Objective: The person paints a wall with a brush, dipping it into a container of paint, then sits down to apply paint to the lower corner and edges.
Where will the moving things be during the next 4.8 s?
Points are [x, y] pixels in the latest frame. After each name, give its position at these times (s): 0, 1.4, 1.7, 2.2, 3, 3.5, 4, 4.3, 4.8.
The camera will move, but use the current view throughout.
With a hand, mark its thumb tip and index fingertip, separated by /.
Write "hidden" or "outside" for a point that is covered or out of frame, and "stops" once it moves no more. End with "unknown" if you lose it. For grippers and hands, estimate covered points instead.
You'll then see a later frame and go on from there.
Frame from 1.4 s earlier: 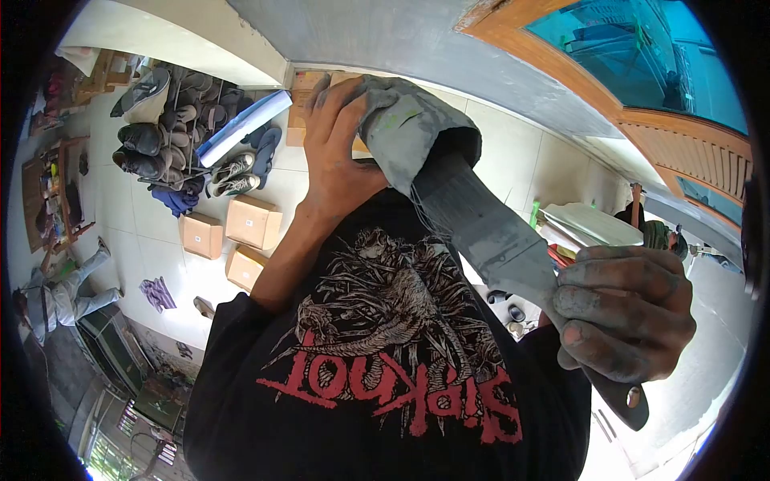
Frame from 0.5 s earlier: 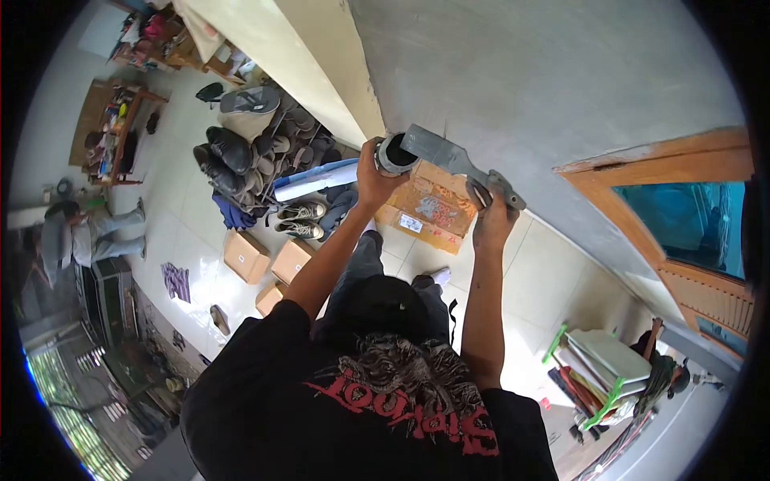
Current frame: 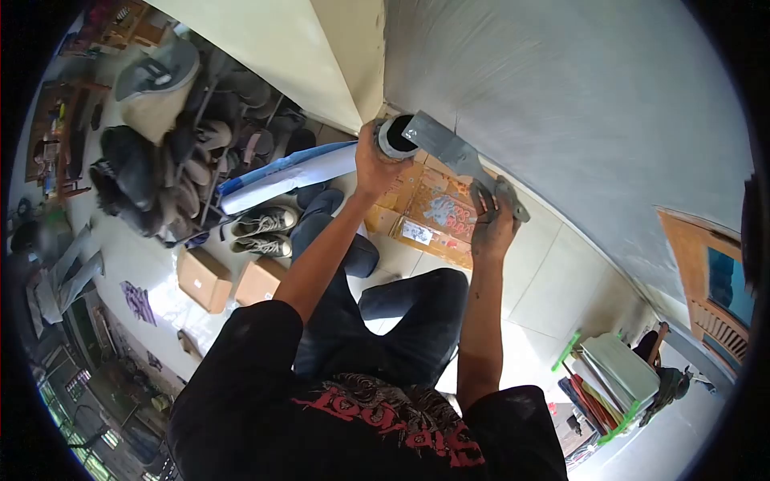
small gray paint container: [397, 137] [383, 167] stops
gray paintbrush: [463, 160] [403, 130] [401, 127] [402, 131] [396, 138] [397, 137] [401, 132] [403, 124] [406, 116]
left hand: [413, 160]/[385, 122] [393, 178]/[373, 161] [393, 178]/[374, 161] unknown
right hand: [502, 190]/[499, 179] [412, 130]/[424, 131] [408, 126]/[419, 124] [410, 130]/[422, 129] [402, 137]/[411, 135] [404, 137]/[414, 136] [408, 131]/[417, 131] [412, 122]/[423, 119] [413, 116]/[422, 114]

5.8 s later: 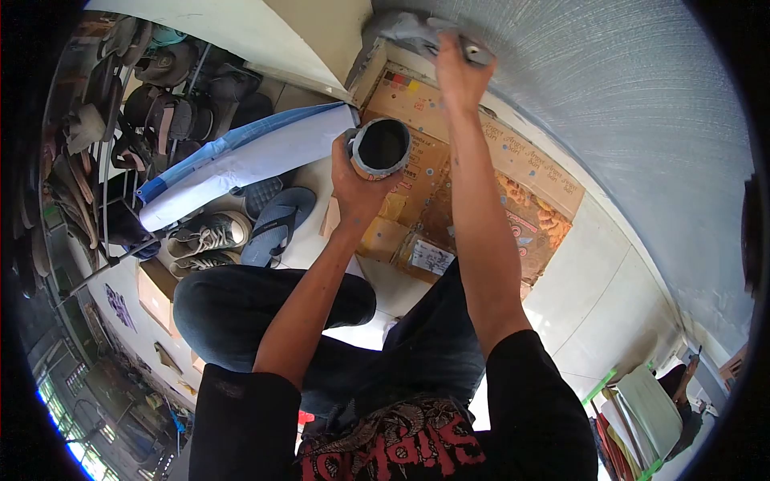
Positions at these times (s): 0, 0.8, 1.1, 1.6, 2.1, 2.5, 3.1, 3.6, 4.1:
small gray paint container: [380, 148] [385, 150] [383, 151] [356, 173] [400, 207] [393, 209] stops
gray paintbrush: [427, 34] [489, 12] [427, 33] [416, 59] [445, 43] [407, 40] [400, 57] [402, 76] [406, 78]
left hand: [400, 169]/[363, 134] [407, 169]/[373, 134] [403, 170]/[371, 136] [387, 200]/[347, 140] [410, 232]/[393, 179] [402, 233]/[387, 183] stops
right hand: [443, 30]/[461, 39] [516, 13]/[509, 12] [455, 44]/[453, 45] [418, 60]/[428, 59] [474, 53]/[486, 59] [416, 42]/[433, 40] [424, 56]/[424, 56] [413, 72]/[421, 73] [411, 75]/[433, 76]

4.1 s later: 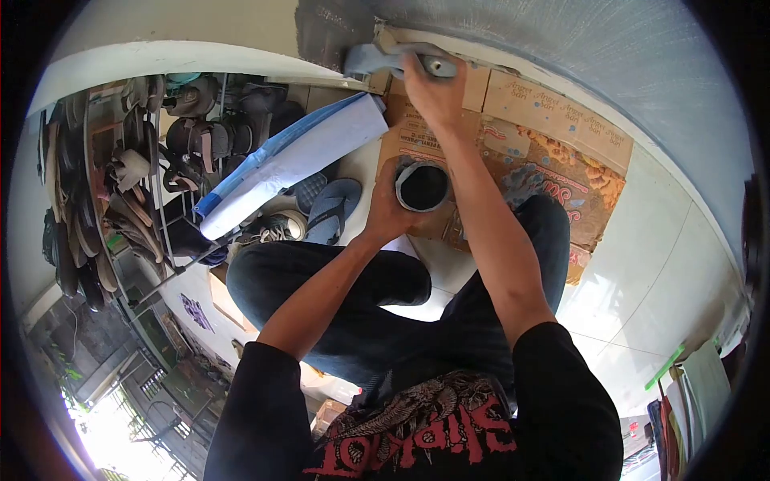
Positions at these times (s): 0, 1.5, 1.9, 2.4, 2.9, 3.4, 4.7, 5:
gray paintbrush: [398, 58] [400, 60] [386, 26] [391, 5] outside outside outside outside
right hand: [399, 53]/[426, 48] [415, 52]/[431, 49] [406, 18]/[430, 15] outside outside unknown

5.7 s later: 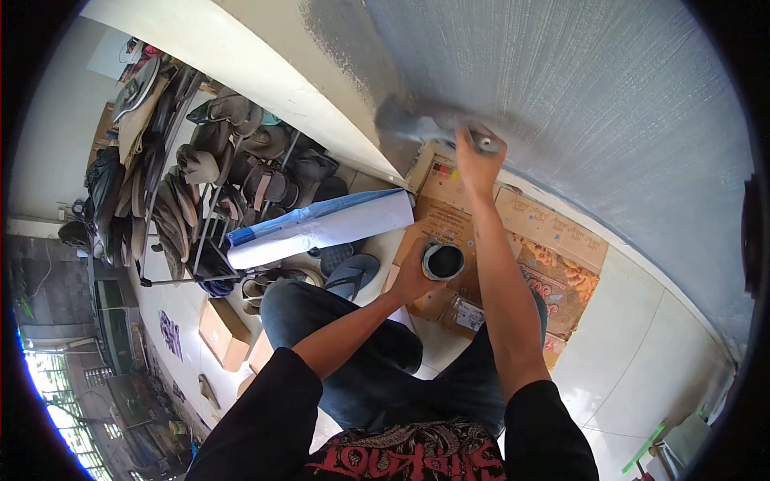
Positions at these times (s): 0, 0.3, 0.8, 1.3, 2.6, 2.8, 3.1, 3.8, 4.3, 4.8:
gray paintbrush: [437, 129] [413, 110] [381, 56] [403, 44] [412, 141] [441, 147] [421, 142] [448, 161] [448, 166] [439, 162]
right hand: [461, 124]/[479, 127] [425, 102]/[450, 107] [429, 50]/[424, 47] [466, 52]/[468, 44] [443, 137]/[440, 131] [474, 146]/[470, 140] [444, 142]/[445, 138] [470, 167]/[477, 163] [471, 177]/[470, 173] [471, 176]/[468, 174]

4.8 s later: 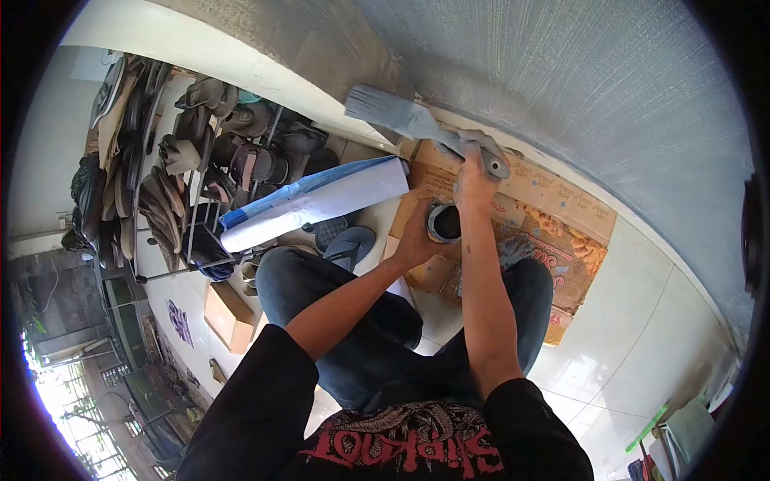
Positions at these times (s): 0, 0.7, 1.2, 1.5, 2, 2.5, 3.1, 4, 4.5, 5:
small gray paint container: [444, 222] [455, 209] [450, 205] [461, 206] [464, 202] [477, 197] [477, 197] [499, 193] [477, 172] [436, 224]
gray paintbrush: [426, 126] outside outside outside outside outside outside hidden hidden [564, 197]
left hand: [455, 246]/[441, 203] [465, 229]/[454, 190] [471, 229]/[452, 181] [477, 233]/[458, 181] [474, 230]/[454, 178] [487, 225]/[471, 173] [487, 222]/[466, 171] [505, 241]/[482, 159] [497, 232]/[470, 146] [447, 259]/[440, 197]

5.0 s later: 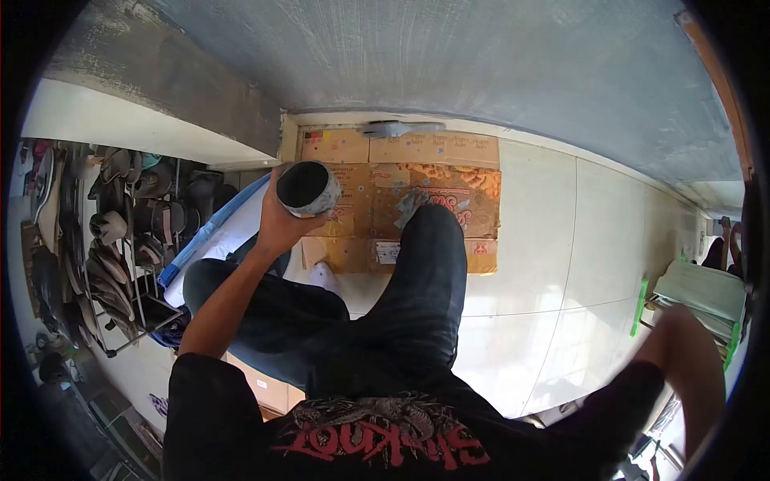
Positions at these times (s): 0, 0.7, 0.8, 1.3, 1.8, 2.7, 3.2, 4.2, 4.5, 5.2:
small gray paint container: [308, 190] [310, 156] [304, 148] [329, 176] [328, 147] [328, 145] [324, 143] [329, 135] stops
gray paintbrush: [401, 127] [396, 138] [391, 143] [187, 31] hidden hidden hidden hidden hidden hidden
left hand: [328, 215]/[303, 169] [331, 181]/[295, 137] [326, 176]/[287, 127] [336, 207]/[311, 154] [338, 178]/[310, 128] [340, 175]/[310, 126] [338, 174]/[304, 123] [342, 166]/[311, 117] [342, 167]/[312, 118] [342, 166]/[306, 120]

